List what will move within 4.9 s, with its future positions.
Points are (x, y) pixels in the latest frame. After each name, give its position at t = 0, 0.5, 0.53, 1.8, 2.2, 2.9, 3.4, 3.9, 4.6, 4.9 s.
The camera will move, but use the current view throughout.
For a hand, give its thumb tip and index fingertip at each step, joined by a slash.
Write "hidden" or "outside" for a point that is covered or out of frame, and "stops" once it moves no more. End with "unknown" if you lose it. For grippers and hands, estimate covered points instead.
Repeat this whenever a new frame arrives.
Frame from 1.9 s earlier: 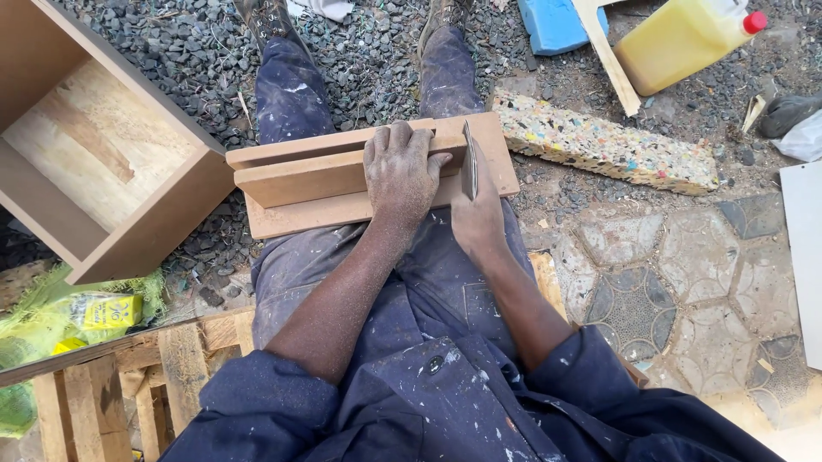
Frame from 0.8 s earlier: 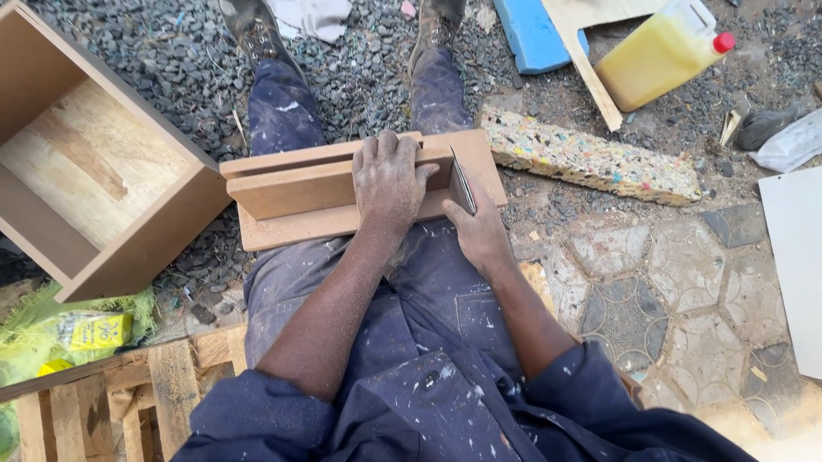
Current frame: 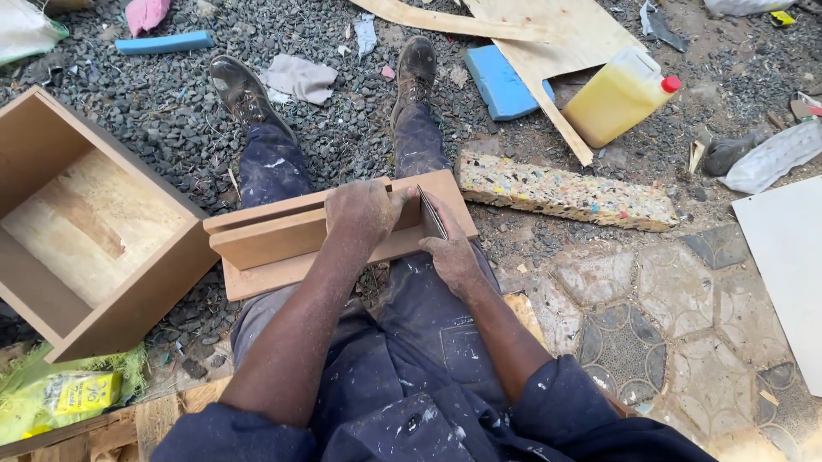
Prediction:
folded dark sandpaper: (432, 216) (434, 213) (435, 213) (433, 216) (439, 187) (384, 176) (416, 185) (434, 224) stops
left hand: (414, 188)/(378, 208) (401, 197)/(385, 202) (401, 198)/(385, 202) (401, 176)/(381, 198) (394, 179)/(375, 201) (403, 224)/(388, 217) (413, 200)/(384, 217) (396, 177)/(381, 205) (377, 196)/(379, 205) (391, 190)/(386, 204)
right hand: (421, 245)/(422, 193) (427, 248)/(427, 193) (428, 249)/(427, 193) (426, 252)/(424, 193) (436, 198)/(436, 163) (380, 186)/(373, 174) (426, 179)/(416, 166) (423, 243)/(428, 208) (427, 246)/(430, 200) (429, 248)/(430, 199)

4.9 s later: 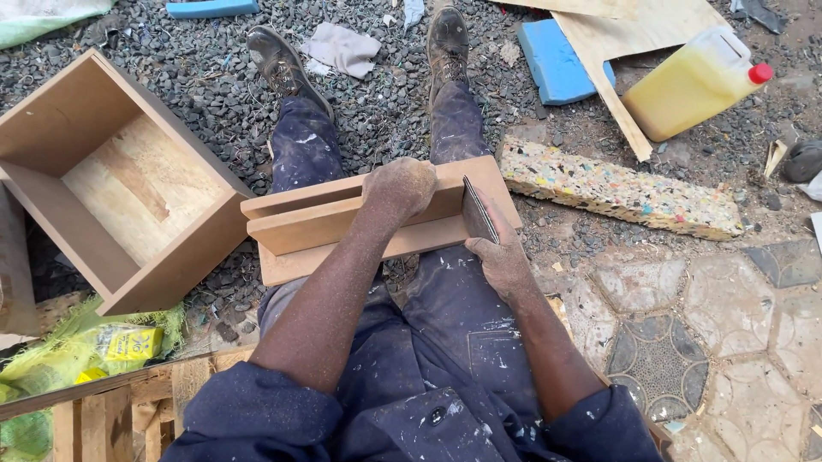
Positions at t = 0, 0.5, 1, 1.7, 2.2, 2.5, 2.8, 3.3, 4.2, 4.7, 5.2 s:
folded dark sandpaper: (478, 212) (474, 201) (470, 211) (470, 209) (463, 183) (473, 209) (466, 177) (469, 206) (470, 208) (469, 197) (465, 204)
left hand: (431, 172)/(424, 185) (446, 179)/(427, 194) (445, 183)/(422, 201) (446, 195)/(422, 196) (442, 210)/(423, 202) (437, 204)/(423, 197) (427, 205)/(424, 197) (420, 204)/(421, 199) (434, 207)/(415, 201) (436, 205)/(419, 201) (442, 207)/(419, 201)
right hand: (465, 239)/(472, 187) (462, 236)/(465, 180) (466, 253)/(470, 186) (466, 246)/(469, 184) (463, 222)/(460, 156) (465, 243)/(471, 182) (459, 217)/(468, 154) (463, 242)/(463, 180) (465, 251)/(456, 196) (460, 246)/(469, 182) (445, 244)/(466, 193)

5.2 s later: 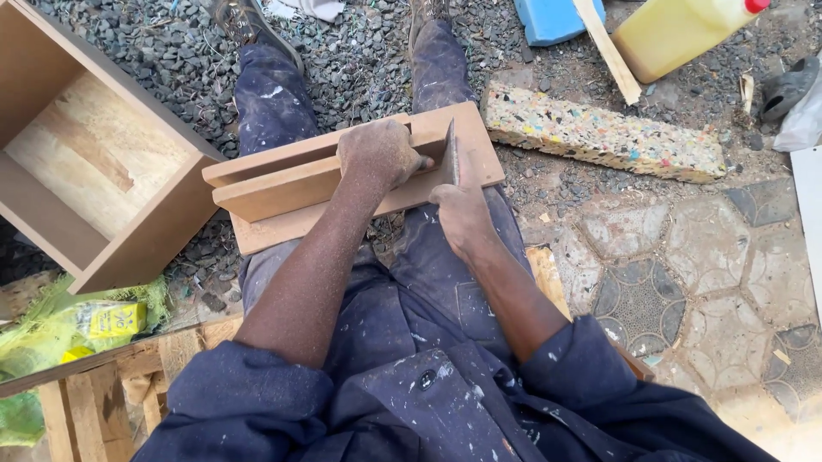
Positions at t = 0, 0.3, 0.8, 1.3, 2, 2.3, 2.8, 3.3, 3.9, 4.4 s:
folded dark sandpaper: (451, 155) (464, 139) (459, 147) (452, 141) (450, 156) (455, 160) (450, 140) (449, 129) (450, 149) (455, 145)
left hand: (426, 160)/(401, 154) (417, 163)/(399, 159) (406, 164)/(393, 159) (404, 154)/(395, 154) stops
right hand: (431, 201)/(451, 143) (473, 184)/(460, 129) (467, 185)/(449, 144) (451, 181)/(440, 129) (450, 186)/(443, 144) (445, 195)/(442, 139) (445, 180)/(442, 127) (439, 178)/(442, 125) (433, 186)/(455, 130) (445, 184)/(464, 116)

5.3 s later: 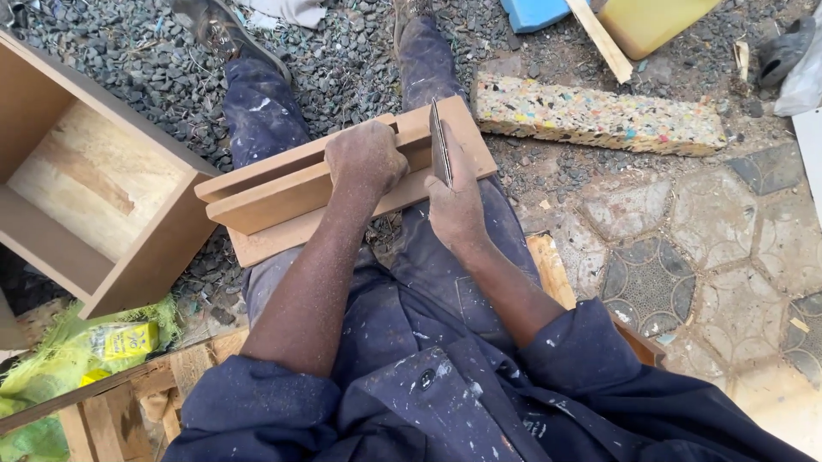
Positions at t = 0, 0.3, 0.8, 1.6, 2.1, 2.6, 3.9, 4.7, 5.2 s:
folded dark sandpaper: (439, 144) (439, 150) (440, 151) (448, 143) (445, 143) (448, 149) (483, 151) (442, 201) (459, 196)
right hand: (431, 175)/(443, 115) (425, 188)/(442, 126) (422, 181)/(443, 129) (458, 168)/(448, 141) (466, 165)/(452, 139) (450, 186)/(432, 151) (510, 141)/(505, 127) (442, 155)/(431, 158) (457, 157)/(440, 167)

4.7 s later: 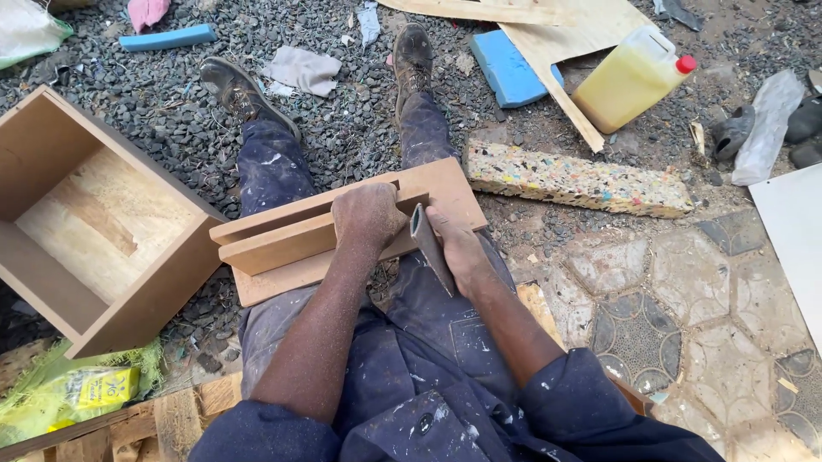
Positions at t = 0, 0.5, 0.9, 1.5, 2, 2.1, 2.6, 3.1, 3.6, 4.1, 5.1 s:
folded dark sandpaper: (432, 249) (447, 245) (475, 219) (451, 208) (437, 222) (436, 222) (434, 219) (444, 211) (488, 139) (453, 192) (458, 176)
left hand: (391, 214)/(389, 210) (392, 214)/(389, 210) (386, 216)/(384, 211) (383, 217)/(380, 209) (390, 221)/(380, 214) (389, 222)/(378, 215) (391, 218)/(378, 219) (397, 221)/(380, 220) (410, 225)/(379, 221) (408, 220)/(387, 216) (407, 219)/(386, 212)
right hand: (432, 208)/(422, 211) (446, 211)/(430, 219) (465, 205)/(465, 193) (461, 216)/(458, 198) (436, 242)/(427, 208) (437, 245)/(428, 204) (422, 240)/(425, 195) (439, 223)/(438, 198) (500, 159)/(511, 111) (462, 196)/(444, 157) (457, 183)/(461, 152)

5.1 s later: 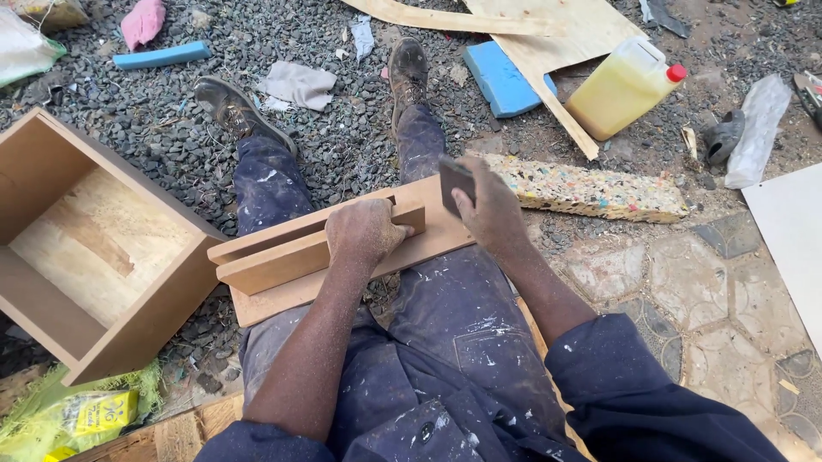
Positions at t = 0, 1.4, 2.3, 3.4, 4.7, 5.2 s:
folded dark sandpaper: (456, 186) (436, 209) (438, 224) (428, 204) (424, 208) (431, 202)
right hand: (456, 193)/(458, 161) (417, 227)/(427, 194) (431, 240)/(431, 204) (419, 230)/(419, 192) (418, 230)/(425, 228) (430, 231)/(430, 228)

